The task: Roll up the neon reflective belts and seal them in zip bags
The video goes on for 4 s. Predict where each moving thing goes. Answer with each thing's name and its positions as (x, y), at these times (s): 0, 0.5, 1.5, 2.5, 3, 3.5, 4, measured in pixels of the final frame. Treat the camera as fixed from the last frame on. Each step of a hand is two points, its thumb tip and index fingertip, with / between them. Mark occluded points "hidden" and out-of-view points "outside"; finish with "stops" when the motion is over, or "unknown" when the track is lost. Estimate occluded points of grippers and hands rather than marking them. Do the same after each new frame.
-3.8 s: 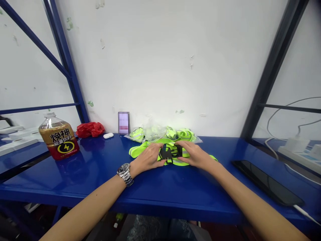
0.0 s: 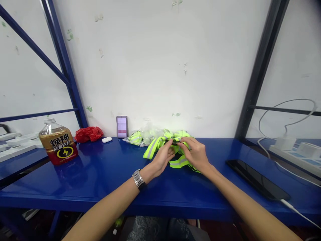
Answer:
left hand: (171, 140)/(175, 145) (167, 137)/(165, 137) (165, 135)/(164, 136) (169, 137)/(166, 135) (160, 143)/(160, 143) (161, 162)/(176, 157) (169, 170)/(167, 171)
right hand: (181, 143)/(179, 142) (181, 146)/(179, 143) (172, 137)/(163, 137) (178, 132)/(178, 134) (178, 139)/(179, 141) unknown

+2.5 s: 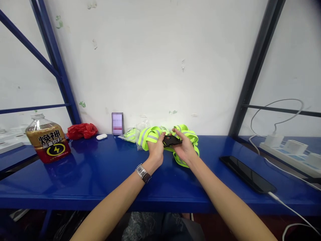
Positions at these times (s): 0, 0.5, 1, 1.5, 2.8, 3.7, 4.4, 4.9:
neon reflective belt with black buckle: (170, 141) (167, 143) (171, 150) (170, 149) (172, 148) (170, 153) (168, 153) (172, 156)
left hand: (165, 134)/(162, 133) (156, 141)/(156, 140) (158, 159)/(172, 154) (165, 167)/(163, 168) (169, 172)/(182, 161) (165, 172)/(169, 159) (160, 163)/(165, 162) (164, 156)/(165, 157)
right hand: (175, 129)/(175, 131) (174, 136)/(175, 138) unknown

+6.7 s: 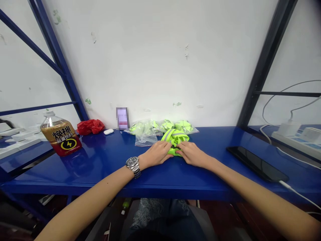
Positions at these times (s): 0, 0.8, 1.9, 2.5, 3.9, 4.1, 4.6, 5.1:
neon reflective belt with black buckle: (174, 143) (173, 149) (170, 147) (169, 147) (171, 148) (171, 153) (174, 149) (173, 150)
left hand: (173, 156)/(172, 149) (169, 148)/(170, 145) (175, 156)/(174, 146) (172, 159)/(174, 149) (172, 155)/(169, 148) (173, 151)/(168, 149) (171, 138)/(170, 136) (176, 151)/(174, 140)
right hand: (177, 151)/(178, 152) (175, 143)/(178, 149) (179, 152)/(175, 148) (176, 158)/(175, 151) (175, 155)/(175, 150) (176, 150)/(180, 153) (177, 140)/(182, 145) (177, 144)/(172, 142)

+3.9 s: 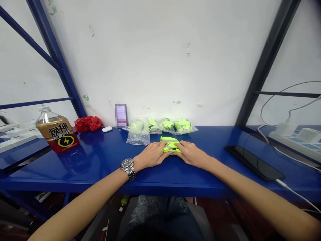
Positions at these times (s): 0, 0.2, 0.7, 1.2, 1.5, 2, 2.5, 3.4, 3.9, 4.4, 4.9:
neon reflective belt with black buckle: (171, 146) (170, 151) (173, 148) (172, 148) (170, 148) (171, 148) (172, 143) (175, 131) (175, 132) (176, 134) (181, 135)
left hand: (172, 153)/(168, 146) (172, 149)/(167, 147) (171, 137)/(169, 134) (175, 150)/(174, 138) (173, 147)/(172, 137) (172, 161)/(170, 139) (165, 151)/(167, 137) (172, 123)/(171, 116) (170, 122)/(164, 112) unknown
right hand: (174, 154)/(175, 148) (176, 148)/(179, 151) (176, 138)/(181, 144) (176, 143)/(172, 140) (175, 162)/(168, 135) (172, 155)/(172, 142) (172, 152)/(175, 144) unknown

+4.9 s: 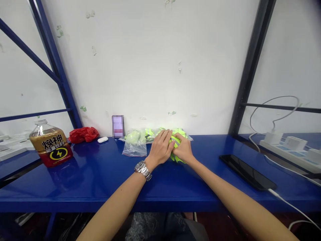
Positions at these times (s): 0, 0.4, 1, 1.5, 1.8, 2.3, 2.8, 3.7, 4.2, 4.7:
neon reflective belt with black buckle: (176, 146) (173, 148) (173, 148) (172, 148) (172, 150) (171, 153) (172, 154) (170, 150) (169, 149) (169, 156)
left hand: (175, 142)/(174, 131) (170, 137)/(171, 135) (171, 137)/(170, 135) (180, 149)/(171, 135) (178, 147)/(170, 136) (178, 148)/(171, 138) (177, 149)/(173, 139) (173, 142)/(165, 130) (153, 137)/(154, 134) (140, 148)/(139, 151)
right hand: (171, 145)/(172, 140) (170, 146)/(173, 141) (171, 145)/(177, 138) (178, 140)/(178, 136) (175, 136)/(165, 139) (173, 138)/(163, 142) (173, 138)/(165, 142) (164, 153)/(166, 140) (166, 151)/(167, 143) (166, 157)/(164, 152)

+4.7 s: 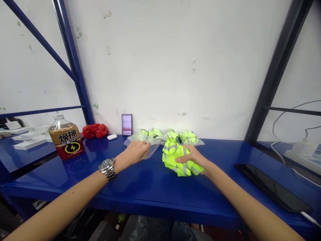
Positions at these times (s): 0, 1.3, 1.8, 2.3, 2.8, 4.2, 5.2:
neon reflective belt with black buckle: (180, 159) (182, 165) (180, 161) (180, 158) (182, 163) (173, 164) (165, 157)
clear plastic zip bag: (144, 146) (151, 139) (158, 138) (156, 146) (148, 145) (155, 153) (159, 154)
left hand: (148, 148)/(147, 151) (165, 170)/(182, 152) (163, 154)/(162, 156) (175, 167)/(173, 169) (169, 167)/(177, 148) (171, 161)/(176, 155) (171, 165)/(179, 150)
right hand: (176, 161)/(174, 154) (177, 169)/(171, 157) (178, 164)/(175, 157) (178, 159)/(178, 154) (177, 163)/(174, 145) (174, 163)/(172, 145) (171, 163)/(176, 141)

